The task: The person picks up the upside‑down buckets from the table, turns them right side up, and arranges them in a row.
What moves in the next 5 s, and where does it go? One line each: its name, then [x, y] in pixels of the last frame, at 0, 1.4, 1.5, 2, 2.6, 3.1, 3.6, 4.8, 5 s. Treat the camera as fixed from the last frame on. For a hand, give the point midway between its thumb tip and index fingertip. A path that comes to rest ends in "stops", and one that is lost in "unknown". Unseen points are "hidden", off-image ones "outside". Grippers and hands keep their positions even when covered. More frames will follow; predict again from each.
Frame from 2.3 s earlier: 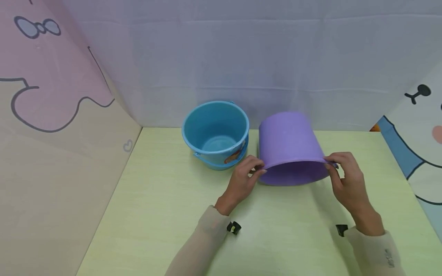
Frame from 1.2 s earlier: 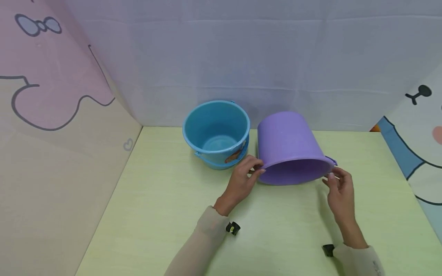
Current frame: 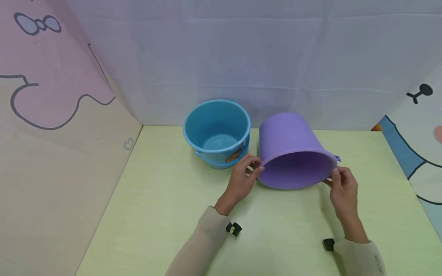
purple plastic bucket: [294, 153] [292, 155] [292, 155] [294, 155] [295, 157] [295, 156] [296, 154] [296, 145] [295, 143]
left hand: [263, 166] [258, 163] [258, 163] [258, 163] [258, 159] [258, 158] [258, 155] [260, 150] [260, 148]
right hand: [330, 169] [326, 171] [326, 171] [329, 168] [333, 163] [330, 166] [332, 162] [331, 155] [330, 152]

